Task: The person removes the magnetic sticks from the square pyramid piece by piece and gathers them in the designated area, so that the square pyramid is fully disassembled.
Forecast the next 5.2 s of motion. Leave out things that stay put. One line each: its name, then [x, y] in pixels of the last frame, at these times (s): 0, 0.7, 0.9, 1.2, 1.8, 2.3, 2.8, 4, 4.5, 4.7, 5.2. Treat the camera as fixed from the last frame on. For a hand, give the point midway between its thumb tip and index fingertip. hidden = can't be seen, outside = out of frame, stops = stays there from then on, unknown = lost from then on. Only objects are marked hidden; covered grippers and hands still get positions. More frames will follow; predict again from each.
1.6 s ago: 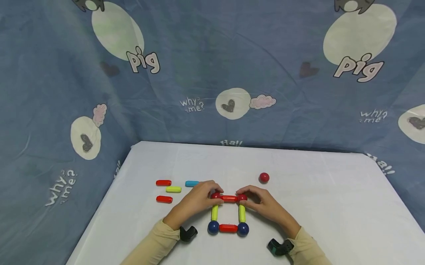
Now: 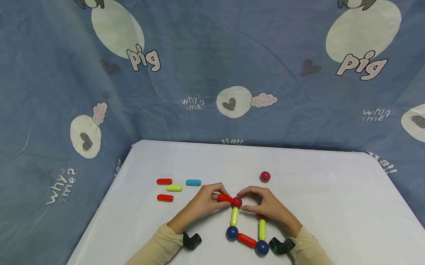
red magnetic stick: [225, 198] [227, 202] [228, 203] [222, 199] [200, 191] [199, 190] hidden [198, 190] stops
yellow magnetic stick: [234, 216] [237, 220] [237, 221] [238, 221] [238, 221] [238, 221] [238, 221] [229, 207] stops
blue magnetic ball: [232, 233] [234, 236] [234, 237] [234, 237] [234, 236] [234, 236] [234, 236] [217, 209] stops
red magnetic stick: [247, 240] [249, 243] [249, 244] [250, 243] [250, 243] [250, 243] [250, 243] [219, 227] stops
blue magnetic ball: [262, 248] [265, 250] [265, 249] [266, 249] [265, 249] [265, 249] [265, 249] [223, 241] stops
yellow magnetic stick: [262, 230] [263, 231] [263, 231] [264, 231] [263, 231] [263, 231] [263, 231] [237, 234] stops
red magnetic ball: [261, 216] [261, 219] [262, 219] [262, 218] [262, 218] [262, 218] [262, 218] [250, 228] stops
left hand: [223, 200] [221, 202] [221, 203] [214, 199] [194, 191] [193, 191] [209, 201] [220, 210] stops

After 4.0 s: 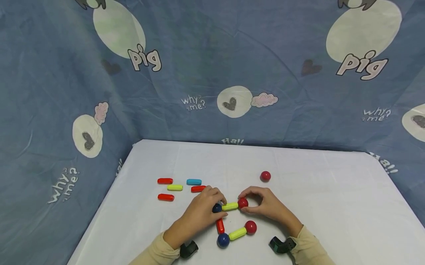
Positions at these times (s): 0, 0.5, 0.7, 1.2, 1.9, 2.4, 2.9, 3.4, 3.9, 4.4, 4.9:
red magnetic ball: [243, 203] [243, 204] [242, 204] [244, 204] [245, 199] [280, 170] [280, 176] [280, 178] [278, 183] stops
yellow magnetic stick: [230, 207] [230, 208] [229, 208] [230, 209] [230, 211] [230, 210] [230, 209] [229, 209] [226, 207] [223, 208] [222, 213]
blue magnetic ball: [217, 208] [218, 211] [217, 211] [218, 211] [218, 211] [219, 211] [219, 211] [219, 211] [232, 211] [235, 212] [236, 215]
red magnetic stick: [220, 226] [220, 228] [220, 228] [220, 228] [220, 229] [221, 230] [221, 230] [222, 231] [228, 226] [230, 228] [232, 231]
blue magnetic ball: [223, 240] [224, 243] [224, 243] [224, 243] [223, 245] [224, 245] [224, 246] [223, 245] [224, 243] [225, 244] [227, 248]
yellow magnetic stick: [237, 233] [238, 236] [238, 236] [238, 236] [237, 237] [238, 239] [239, 239] [239, 240] [240, 244] [241, 249] [244, 252]
red magnetic ball: [250, 227] [251, 229] [250, 228] [251, 229] [251, 231] [252, 233] [252, 233] [253, 236] [256, 245] [257, 252] [259, 255]
right hand: [234, 203] [234, 205] [234, 205] [234, 204] [237, 199] [271, 171] [272, 176] [272, 177] [264, 176] [230, 211] [228, 215]

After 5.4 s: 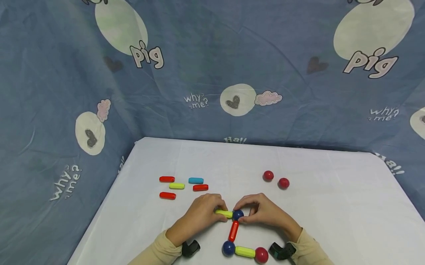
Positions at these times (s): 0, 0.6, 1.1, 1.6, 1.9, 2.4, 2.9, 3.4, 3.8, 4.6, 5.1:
yellow magnetic stick: [224, 213] [207, 198] stops
blue magnetic ball: [238, 215] [239, 214] [239, 215] [239, 215] [239, 213] [238, 214] [246, 206] [268, 188] stops
red magnetic stick: [234, 231] [234, 230] [234, 230] [234, 229] [232, 227] [231, 225] [230, 226] [230, 224] [229, 223] [230, 212] [224, 214]
blue magnetic ball: [228, 248] [228, 247] [229, 246] [228, 246] [223, 243] [220, 240] [217, 241] [218, 239] [218, 239] [236, 215] [238, 215]
yellow magnetic stick: [246, 252] [246, 251] [246, 252] [244, 251] [239, 250] [235, 249] [231, 251] [232, 249] [232, 249] [247, 226] [241, 232]
red magnetic ball: [262, 255] [261, 255] [262, 255] [261, 255] [255, 258] [250, 258] [246, 260] [246, 258] [246, 258] [260, 236] [245, 250]
left hand: [222, 215] [205, 200] [203, 198] [216, 200] [226, 225] [226, 228] [225, 230] [224, 227] [225, 226] [225, 214] [220, 215]
right hand: [230, 214] [232, 213] [232, 213] [231, 213] [231, 212] [231, 213] [239, 204] [260, 189] [263, 188] [242, 200] [231, 213]

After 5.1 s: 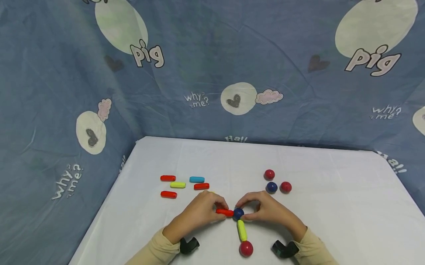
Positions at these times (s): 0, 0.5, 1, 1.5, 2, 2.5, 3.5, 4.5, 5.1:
red magnetic stick: [225, 213] [224, 214] [225, 215] [214, 210] [183, 204] stops
blue magnetic ball: [238, 213] [237, 214] [237, 214] [238, 212] [238, 213] [238, 212] [238, 212] [238, 210] [257, 186]
yellow magnetic stick: [242, 230] [240, 231] [240, 231] [241, 229] [240, 230] [240, 229] [235, 228] [233, 223] [233, 227]
red magnetic ball: [246, 249] [245, 250] [244, 249] [243, 248] [244, 247] [243, 248] [230, 246] [226, 241] [226, 243]
left hand: [221, 214] [220, 215] [221, 215] [210, 212] [180, 207] [178, 206] [229, 228] stops
right hand: [232, 212] [230, 212] [230, 212] [231, 210] [231, 210] [231, 211] [231, 211] [231, 208] [253, 186]

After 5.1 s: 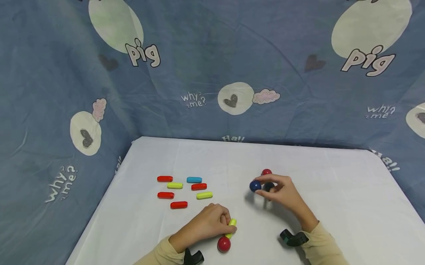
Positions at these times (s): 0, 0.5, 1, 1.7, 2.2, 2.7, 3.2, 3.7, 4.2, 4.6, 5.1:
blue magnetic ball: [255, 185] [283, 174] [283, 176] [281, 178] stops
yellow magnetic stick: [231, 227] [231, 228] [231, 227] [231, 224] [230, 217] [226, 216] [224, 216] [210, 204] [209, 204] [208, 203] hidden
red magnetic ball: [224, 244] [224, 244] [224, 244] [223, 240] [235, 233] [240, 216] [240, 214] [242, 212] [241, 212] [241, 212] hidden
left hand: [226, 228] [226, 228] [225, 228] [226, 223] [226, 214] [222, 217] [220, 216] [206, 206] stops
right hand: [251, 186] [276, 172] [277, 174] [265, 174] [237, 206] [233, 215] [233, 212] stops

